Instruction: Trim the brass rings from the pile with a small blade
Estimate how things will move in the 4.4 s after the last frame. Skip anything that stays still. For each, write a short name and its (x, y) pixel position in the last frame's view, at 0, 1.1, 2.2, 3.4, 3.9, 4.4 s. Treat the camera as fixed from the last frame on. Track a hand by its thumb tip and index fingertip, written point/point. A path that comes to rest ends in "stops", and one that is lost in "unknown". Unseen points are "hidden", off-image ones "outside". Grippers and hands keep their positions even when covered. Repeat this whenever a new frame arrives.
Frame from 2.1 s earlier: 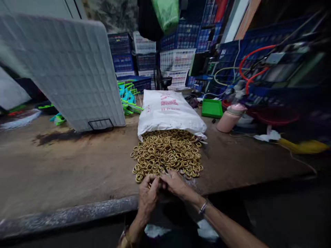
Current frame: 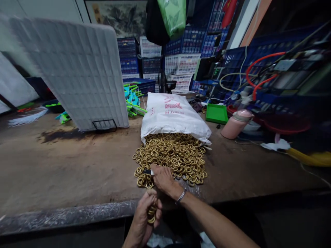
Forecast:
small blade with white-wrapped handle: (149, 172) (156, 174) (180, 181) (175, 189) (162, 175) (173, 171)
brass ring: hidden hidden (172, 190) (177, 201) hidden hidden
left hand: (155, 195)/(157, 195) (155, 193)/(153, 189) (173, 191)/(173, 196) (177, 204)/(177, 210) (182, 213)/(180, 216) (184, 228)/(181, 235)
right hand: (157, 174)/(153, 172) (161, 178)/(157, 172) (173, 181)/(174, 190) (184, 194)/(177, 188) (168, 178)/(165, 174) (172, 172)/(170, 174)

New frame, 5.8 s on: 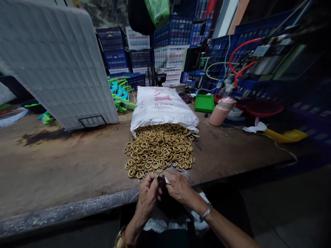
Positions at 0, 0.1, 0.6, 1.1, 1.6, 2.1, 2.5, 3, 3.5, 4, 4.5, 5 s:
small blade with white-wrapped handle: (164, 180) (164, 180) (163, 171) (157, 184) (157, 185) (153, 166) (153, 164) (161, 165) (161, 168) (161, 168) (161, 166) (160, 171)
brass ring: (158, 180) (157, 179) (158, 181) (151, 185) (151, 186) hidden hidden hidden hidden hidden hidden hidden
left hand: (159, 176)/(159, 181) (158, 176)/(159, 181) (159, 182)/(159, 188) (154, 183)/(155, 188) (152, 186)/(154, 191) (148, 185)/(149, 187) (142, 181)/(145, 184) (152, 179)/(151, 171) (157, 180)/(157, 179) (154, 176)/(155, 178) (151, 175)/(151, 178) (150, 176)/(152, 181)
right hand: (169, 182)/(164, 182) (169, 184)/(162, 181) (169, 177)/(165, 175) (164, 187)/(159, 183) (163, 188)/(157, 183) (160, 168)/(157, 165) (160, 166)/(158, 163) (158, 166)/(160, 171) (153, 173)/(160, 178) stops

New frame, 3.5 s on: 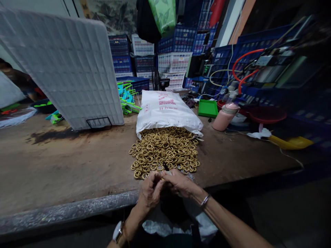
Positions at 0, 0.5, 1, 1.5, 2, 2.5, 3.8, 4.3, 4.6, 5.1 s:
small blade with white-wrapped handle: (167, 169) (167, 170) (167, 168) (166, 173) (165, 178) (162, 181) (162, 174) (166, 168) (167, 172) (170, 173)
brass ring: (162, 179) (160, 177) (158, 176) (157, 179) (158, 177) (157, 180) (154, 175) hidden hidden hidden
left hand: (164, 182)/(164, 181) (160, 177)/(161, 180) (157, 176)/(158, 179) (157, 177)/(159, 182) (157, 177)/(158, 182) (158, 178)/(157, 185) (156, 174)/(156, 175) (161, 175)/(162, 181) (160, 175)/(161, 185) (157, 176)/(158, 184)
right hand: (160, 174)/(166, 180) (159, 172)/(163, 180) (160, 170)/(164, 181) (160, 172)/(164, 180) (165, 181)/(163, 183) (168, 186)/(161, 181) (163, 176)/(160, 174) (160, 170)/(163, 181) (161, 173)/(163, 177) (164, 172)/(164, 179)

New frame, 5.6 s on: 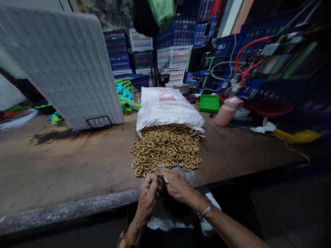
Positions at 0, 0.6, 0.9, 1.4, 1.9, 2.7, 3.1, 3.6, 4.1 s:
small blade with white-wrapped handle: (165, 179) (161, 173) (161, 172) (168, 170) (168, 171) (163, 180) (163, 179) (161, 176) (164, 173)
brass ring: (159, 179) (151, 178) hidden hidden hidden hidden hidden hidden hidden
left hand: (158, 177)/(157, 185) (148, 177)/(151, 176) (147, 175)/(149, 179) (159, 174)/(159, 179) (161, 176)/(161, 181) (157, 176)/(157, 182) (157, 177)/(158, 186) (145, 174)/(148, 179) (147, 178)/(148, 179)
right hand: (170, 184)/(163, 182) (163, 176)/(160, 170) (167, 175)/(161, 170) (161, 174)/(164, 179) (160, 172)/(162, 177) (167, 185)/(161, 183) (168, 186)/(160, 181) (164, 179)/(162, 173) (164, 175)/(161, 172)

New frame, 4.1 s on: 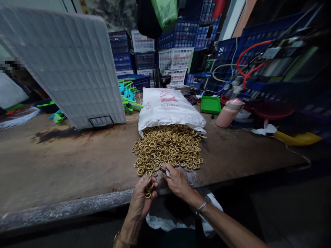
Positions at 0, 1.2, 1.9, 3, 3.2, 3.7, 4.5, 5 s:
small blade with white-wrapped handle: (167, 172) (168, 171) (163, 179) (159, 175) (153, 174) (161, 170) (171, 165) (169, 168)
bunch of brass rings: (149, 189) (157, 193) hidden (150, 205) (138, 204) (146, 194) (155, 190) (161, 188)
brass ring: hidden (161, 177) (158, 180) (152, 188) hidden hidden hidden hidden
brass ring: hidden hidden hidden hidden hidden (151, 179) (164, 171) (164, 172)
left hand: (151, 177)/(151, 178) (161, 176)/(161, 184) (162, 176)/(160, 183) (152, 186)/(157, 193) (140, 187)/(143, 187) (148, 180)/(147, 183) (164, 172)/(165, 176) (164, 171)/(164, 176)
right hand: (166, 175)/(163, 172) (162, 170)/(163, 177) (168, 183)/(163, 180) (163, 178)/(159, 175) (155, 176)/(154, 171) (159, 172)/(159, 174) (165, 165)/(167, 175) (163, 166)/(165, 173)

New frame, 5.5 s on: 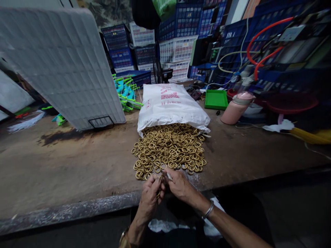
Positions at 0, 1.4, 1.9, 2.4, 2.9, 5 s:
small blade with white-wrapped handle: (168, 176) (150, 175) (157, 169) (170, 168) (173, 171) (151, 181)
bunch of brass rings: (159, 194) (141, 211) (139, 202) hidden hidden hidden
brass ring: hidden hidden (149, 186) (163, 180) (165, 177) hidden
left hand: (161, 177)/(161, 183) (142, 194)/(146, 199) (141, 187)/(142, 191) (162, 182)/(165, 179) (166, 177)/(166, 183) unknown
right hand: (167, 177)/(164, 179) (152, 179)/(152, 174) (156, 170)/(156, 171) (163, 173)/(162, 174) (165, 172)/(166, 176) (158, 187)/(155, 177)

